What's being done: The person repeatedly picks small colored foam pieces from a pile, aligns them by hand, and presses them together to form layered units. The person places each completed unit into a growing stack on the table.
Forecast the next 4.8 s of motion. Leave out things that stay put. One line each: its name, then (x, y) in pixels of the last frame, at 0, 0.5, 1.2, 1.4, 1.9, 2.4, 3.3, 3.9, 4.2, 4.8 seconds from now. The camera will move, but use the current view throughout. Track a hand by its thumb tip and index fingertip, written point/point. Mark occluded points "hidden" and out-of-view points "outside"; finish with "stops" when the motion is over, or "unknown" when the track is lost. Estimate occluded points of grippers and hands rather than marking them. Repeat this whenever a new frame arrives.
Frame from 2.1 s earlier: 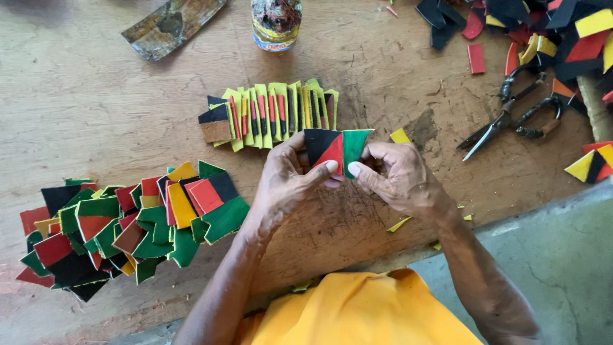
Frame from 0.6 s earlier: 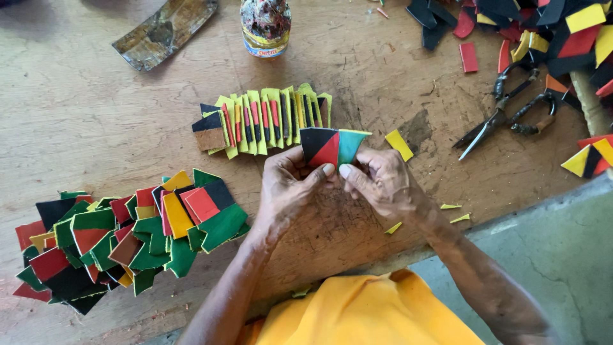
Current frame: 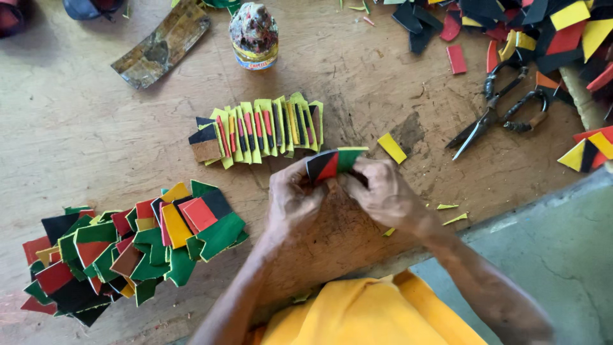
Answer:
black, red and green foam unit: (335, 163) (339, 176) (348, 190) (347, 189) (341, 193) (343, 185) (349, 195) (294, 203) (224, 220) (216, 221)
small yellow foam strip: (392, 148) (392, 148) (390, 154) (394, 154) (349, 185) (354, 199) (378, 192) (393, 187) stops
left hand: (328, 182)/(329, 161) (332, 177)/(334, 170) (342, 195)/(333, 165) (340, 204)/(333, 169) (338, 206)/(333, 180) (336, 204)/(329, 178) (342, 208)/(333, 184) (291, 206)/(277, 183) (221, 218)/(212, 193) (275, 188)/(268, 149)
right hand: (334, 176)/(334, 175) (349, 167)/(348, 171) (381, 152)/(393, 141) (385, 161)/(396, 145) (348, 174)/(354, 173) (353, 176)/(354, 176) (351, 196)/(358, 169) (327, 206)/(325, 188) (282, 229)/(271, 209) (299, 212)/(296, 198)

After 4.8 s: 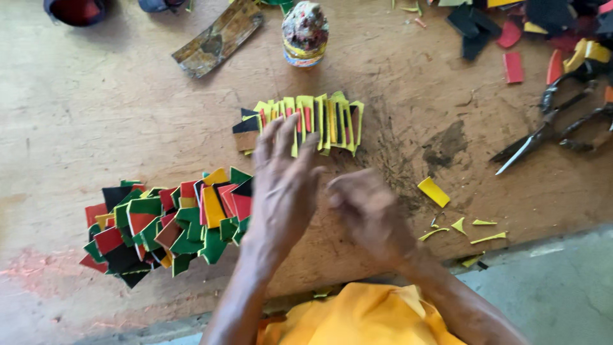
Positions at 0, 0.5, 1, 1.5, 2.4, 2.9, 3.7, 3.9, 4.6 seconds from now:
green notched foam piece with yellow back: (357, 127) (367, 116) (381, 103) (363, 157) (421, 194) (397, 163) (395, 163) (395, 163) (397, 171)
black and brown foam piece: (354, 125) (363, 113) (381, 108) (377, 123) (368, 153) (361, 162) (363, 163) (363, 162) (367, 173)
left hand: (315, 175)/(313, 137) (344, 143)/(353, 106) (346, 139)/(358, 104) (348, 148)/(367, 133) (362, 147)/(362, 139) (367, 162)/(370, 147) (369, 164)/(371, 148) (370, 163)/(373, 147) (375, 163)/(379, 160)
right hand: (335, 200)/(334, 187) (372, 124)/(369, 117) (396, 117)/(391, 110) (387, 169)/(386, 152) (410, 208)/(430, 173) (396, 169)/(399, 152) (392, 166)/(396, 146) (392, 166)/(396, 145) (388, 161)/(391, 158)

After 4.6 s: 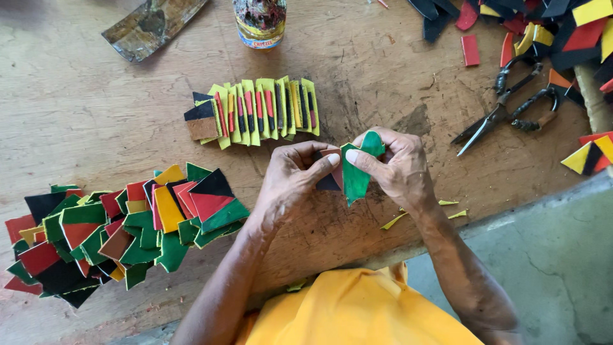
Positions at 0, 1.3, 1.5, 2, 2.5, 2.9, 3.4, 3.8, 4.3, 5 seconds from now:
green notched foam piece with yellow back: (359, 165) (361, 162) (359, 162) (367, 151) (366, 149) (363, 146) (362, 143) (365, 146) (359, 159) (349, 162)
black and brown foam piece: (329, 168) (330, 162) (328, 162) (335, 151) (333, 149) (332, 146) (329, 142) (335, 149) (328, 153) (331, 169)
left hand: (336, 157)/(340, 153) (334, 159)/(338, 146) (335, 157)/(338, 145) (336, 160)/(340, 143) (337, 160)/(339, 143) (336, 157)/(338, 141) (337, 159)/(337, 150) (343, 166)/(342, 151) (339, 159)/(341, 154) (337, 182)/(334, 156)
right hand: (350, 154)/(353, 151) (353, 161)/(354, 154) (351, 160)/(353, 152) (358, 167)/(364, 150) (356, 165)/(363, 148) (355, 160)/(360, 139) (351, 167)/(353, 152) (350, 165)/(352, 160) (349, 150)/(354, 158) (384, 176)/(395, 162)

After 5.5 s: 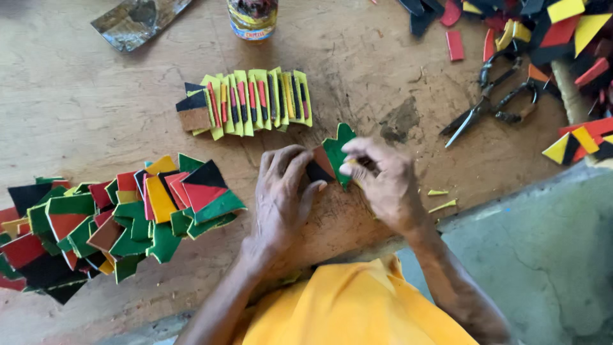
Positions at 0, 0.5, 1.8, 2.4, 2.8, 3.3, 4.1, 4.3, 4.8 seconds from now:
small yellow foam strip: (352, 165) (331, 163) (333, 180) (353, 188) (332, 179) (320, 140) (371, 102) stops
green notched foam piece with yellow back: (339, 152) (334, 146) (334, 149) (341, 152) (338, 144) (334, 171) (321, 179) (309, 172) (212, 194)
black and brown foam piece: (320, 166) (312, 159) (313, 163) (317, 159) (315, 155) (315, 161) (298, 182) (296, 200) hidden
left hand: (320, 186)/(311, 153) (315, 182)/(309, 151) (314, 181)/(311, 159) (310, 179)/(303, 160) (311, 176)/(307, 164) (305, 180)/(300, 159) (310, 176)/(305, 165) (296, 190)/(285, 171) (197, 202)/(199, 173)
right hand: (344, 170)/(348, 154) (330, 164)/(334, 142) (321, 157)/(338, 163) (353, 188)/(365, 190) (316, 163)/(331, 164) (321, 137)/(334, 139) (326, 182)/(325, 165) (326, 167)/(322, 148) (242, 227)/(225, 195)

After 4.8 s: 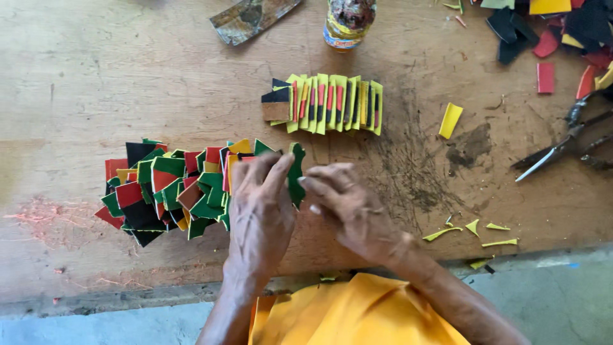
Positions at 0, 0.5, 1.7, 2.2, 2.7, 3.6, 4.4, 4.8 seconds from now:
green pointed foam piece with yellow back: hidden (387, 109) (465, 112) (406, 163) (404, 167) (447, 144) (425, 147) (424, 145)
pinkish red and black foam piece: hidden (386, 110) (454, 121) hidden hidden (392, 144) (386, 147) (384, 145)
left hand: (281, 180)/(288, 155) (303, 173)/(309, 144) (378, 141)/(392, 90) (393, 154)/(404, 132) (386, 152)/(394, 143) (382, 155)/(384, 133) (387, 163)/(387, 124) (385, 157)/(385, 127)
right hand: (311, 211)/(304, 179) (339, 198)/(336, 183) (460, 133)/(476, 113) (404, 175)/(408, 158) (402, 182)/(399, 144) (442, 155)/(457, 140) (423, 169)/(429, 137) (419, 167)/(427, 135)

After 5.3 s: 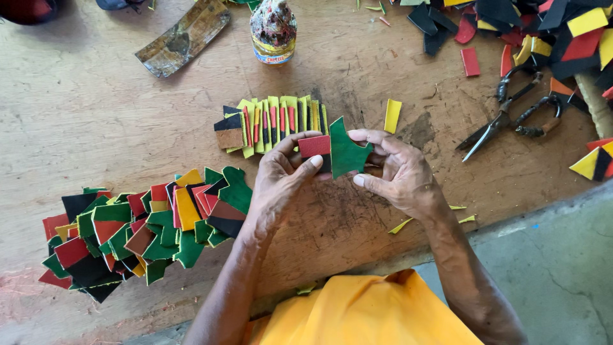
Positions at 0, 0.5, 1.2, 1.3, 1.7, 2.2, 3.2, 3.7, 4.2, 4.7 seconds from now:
green pointed foam piece with yellow back: (346, 149) (347, 150) (351, 149) (351, 148) (350, 149) (351, 151) (355, 151) (354, 154) (351, 157) (351, 164)
pinkish red and black foam piece: (316, 153) (316, 153) (317, 155) (317, 155) (318, 155) (320, 156) (324, 158) (321, 161) (321, 165) (322, 168)
left hand: (320, 158)/(318, 134) (320, 159)/(322, 139) (324, 166)/(320, 138) (325, 166)/(320, 138) (327, 169)/(321, 140) (330, 172)/(321, 136) (331, 167)/(324, 138) stops
right hand: (355, 183)/(352, 134) (355, 183)/(354, 135) (349, 166)/(356, 137) (349, 165)/(355, 138) (352, 159)/(353, 139) (343, 170)/(352, 141) (347, 169)/(351, 146) (347, 170)/(348, 156) (347, 173)/(345, 158) (347, 166)/(353, 157)

